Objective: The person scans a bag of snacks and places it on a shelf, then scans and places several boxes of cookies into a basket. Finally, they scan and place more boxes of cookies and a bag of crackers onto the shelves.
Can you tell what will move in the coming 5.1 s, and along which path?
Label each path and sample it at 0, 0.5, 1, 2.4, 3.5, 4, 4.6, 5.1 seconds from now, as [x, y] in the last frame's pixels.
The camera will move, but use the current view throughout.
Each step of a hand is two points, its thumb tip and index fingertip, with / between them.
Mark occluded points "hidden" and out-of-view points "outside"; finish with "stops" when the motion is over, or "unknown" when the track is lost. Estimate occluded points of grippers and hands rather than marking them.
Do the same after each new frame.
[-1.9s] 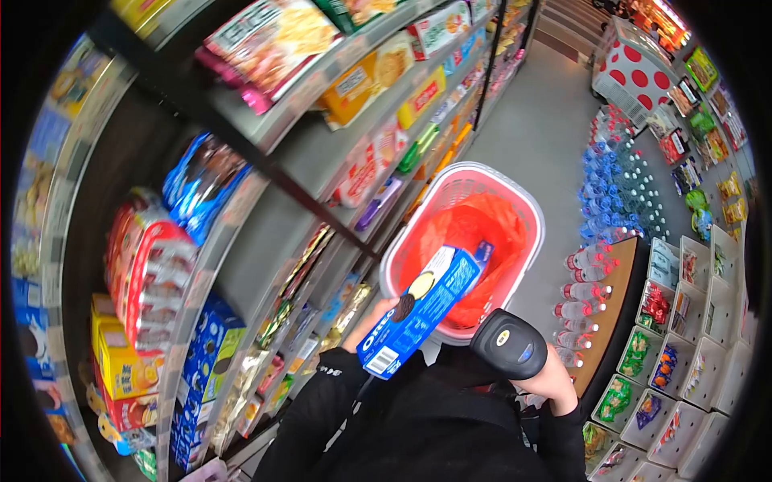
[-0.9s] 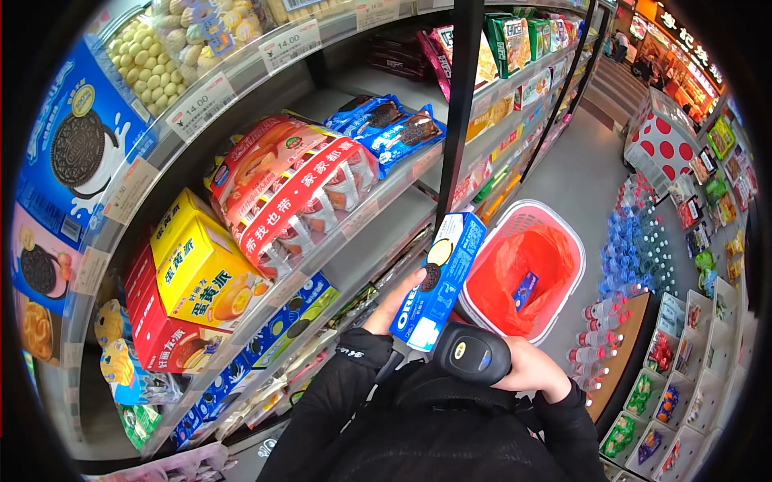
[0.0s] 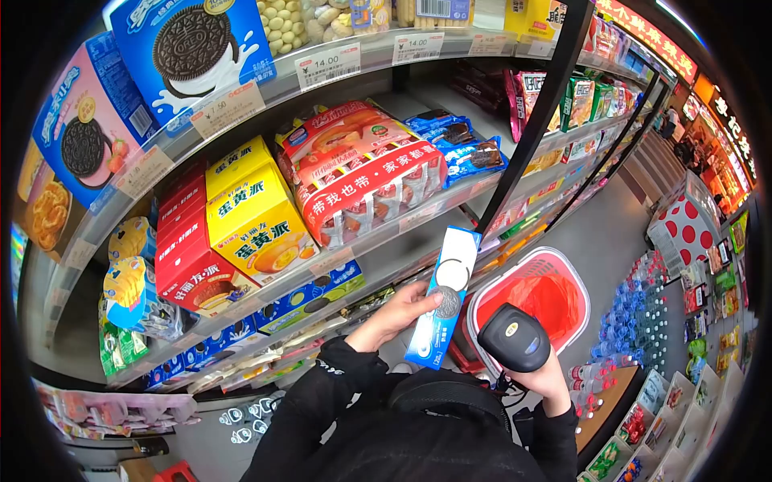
blue Oreo box: [444, 298] [428, 275] [426, 239] [413, 210] [397, 218] stops
blue Oreo box: [526, 331] [526, 331] [526, 331] [526, 331] [517, 336] [518, 332] [528, 323] [508, 325]
black barcode scanner: [514, 339] [517, 334] [545, 336] [551, 358] [599, 393] [596, 387] [590, 384] [560, 378]
left hand: [442, 297]/[445, 290] [438, 257]/[429, 270] [437, 213]/[425, 196] [412, 223]/[399, 193] [517, 337]/[510, 327] [513, 345]/[509, 332] [537, 314]/[534, 318] [509, 310]/[516, 323]
right hand: [504, 369]/[510, 336] [512, 366]/[513, 335] [538, 365]/[541, 336] [541, 383]/[550, 355] [595, 404]/[597, 394] [594, 397]/[595, 387] [586, 397]/[589, 387] [557, 397]/[561, 379]

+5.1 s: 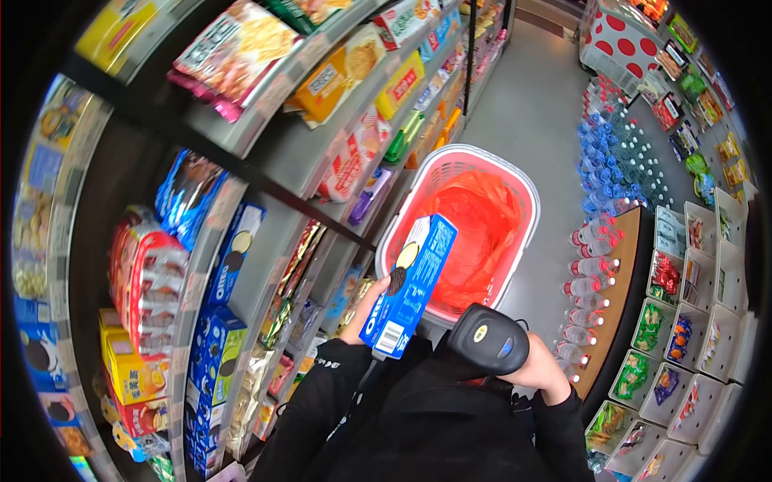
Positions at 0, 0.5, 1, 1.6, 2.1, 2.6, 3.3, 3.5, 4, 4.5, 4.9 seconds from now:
blue Oreo box: [409, 286] [345, 303] [287, 337] [242, 330] [242, 291] [250, 263] [248, 271] [248, 269] [256, 263] [249, 280] [249, 280]
black barcode scanner: [489, 341] [391, 376] [361, 378] [356, 353] [380, 346] [396, 346] [386, 342] [381, 342] [389, 340] [398, 348] [438, 345]
left hand: [388, 278]/[414, 282] [335, 289]/[366, 285] [287, 328]/[313, 299] [246, 327]/[257, 298] [249, 299]/[230, 271] [257, 279]/[233, 251] [255, 269]/[230, 235] [262, 284]/[230, 246] [261, 287]/[243, 267] [289, 367]/[281, 347] [339, 397]/[334, 382]
right hand: [491, 369]/[490, 341] [404, 405]/[393, 370] [374, 408]/[363, 373] [367, 389]/[357, 359] [388, 380]/[382, 351] [403, 380]/[397, 350] [394, 375]/[387, 346] [389, 375]/[384, 346] [396, 373]/[391, 345] [409, 379]/[401, 359] [452, 373]/[445, 352]

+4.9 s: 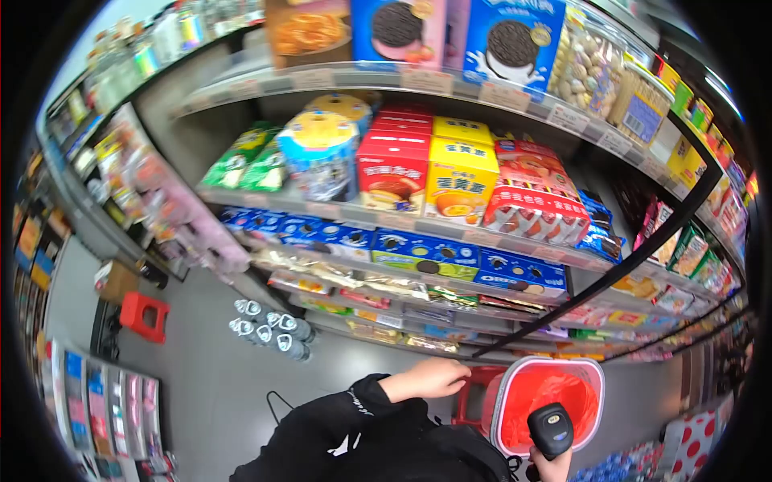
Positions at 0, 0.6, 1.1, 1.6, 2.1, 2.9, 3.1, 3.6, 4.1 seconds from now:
black barcode scanner: [550, 430] [529, 469] outside [322, 446] [277, 423] [307, 329] [324, 313] [338, 295] [342, 287]
left hand: [464, 385]/[468, 375] [422, 454]/[423, 441] [348, 456]/[349, 443] [232, 403]/[234, 396] [215, 387]/[217, 381] [253, 307]/[258, 303] [269, 278]/[270, 271] [269, 263]/[265, 264] [268, 262]/[270, 266]
right hand: [534, 449]/[544, 437] outside/[525, 480] outside [323, 471]/[336, 457] [277, 448]/[291, 435] [304, 353]/[314, 340] [322, 335]/[333, 324] [338, 312]/[349, 304] [344, 306]/[353, 294]

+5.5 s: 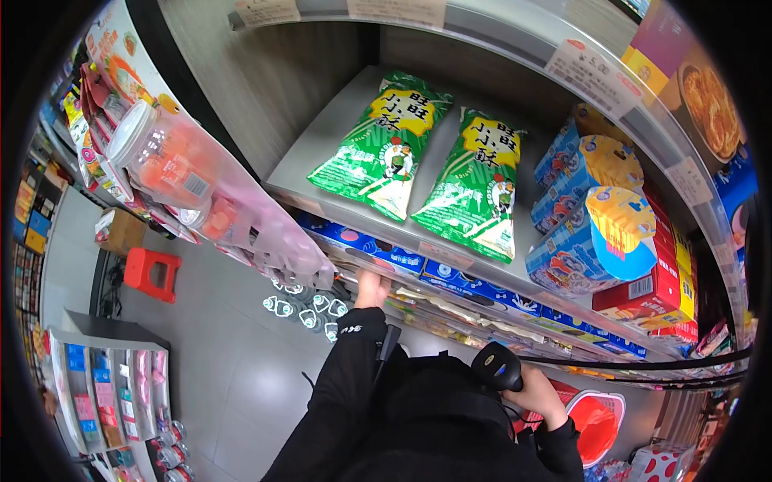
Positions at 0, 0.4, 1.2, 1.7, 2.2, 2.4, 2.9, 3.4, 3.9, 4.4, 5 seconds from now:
black barcode scanner: [497, 368] [491, 375] [460, 408] [445, 458] outside outside outside outside outside outside outside
bag of soda crackers: [362, 276] [366, 274] [382, 310] [379, 343] [393, 452] [408, 467] [499, 477] [563, 437] [596, 432] [591, 436] [602, 422]
left hand: [376, 252]/[374, 256] [372, 257]/[377, 252] [374, 318]/[381, 307] [349, 371]/[354, 352] [332, 440]/[354, 414] [346, 454]/[369, 426] [460, 441]/[469, 430] [563, 447]/[560, 456] [592, 438]/[587, 451] [585, 442]/[585, 456] [597, 434]/[594, 454]
right hand: [503, 394]/[507, 375] [497, 403]/[504, 385] [462, 435]/[468, 418] [439, 480]/[449, 464] outside outside outside outside outside outside outside

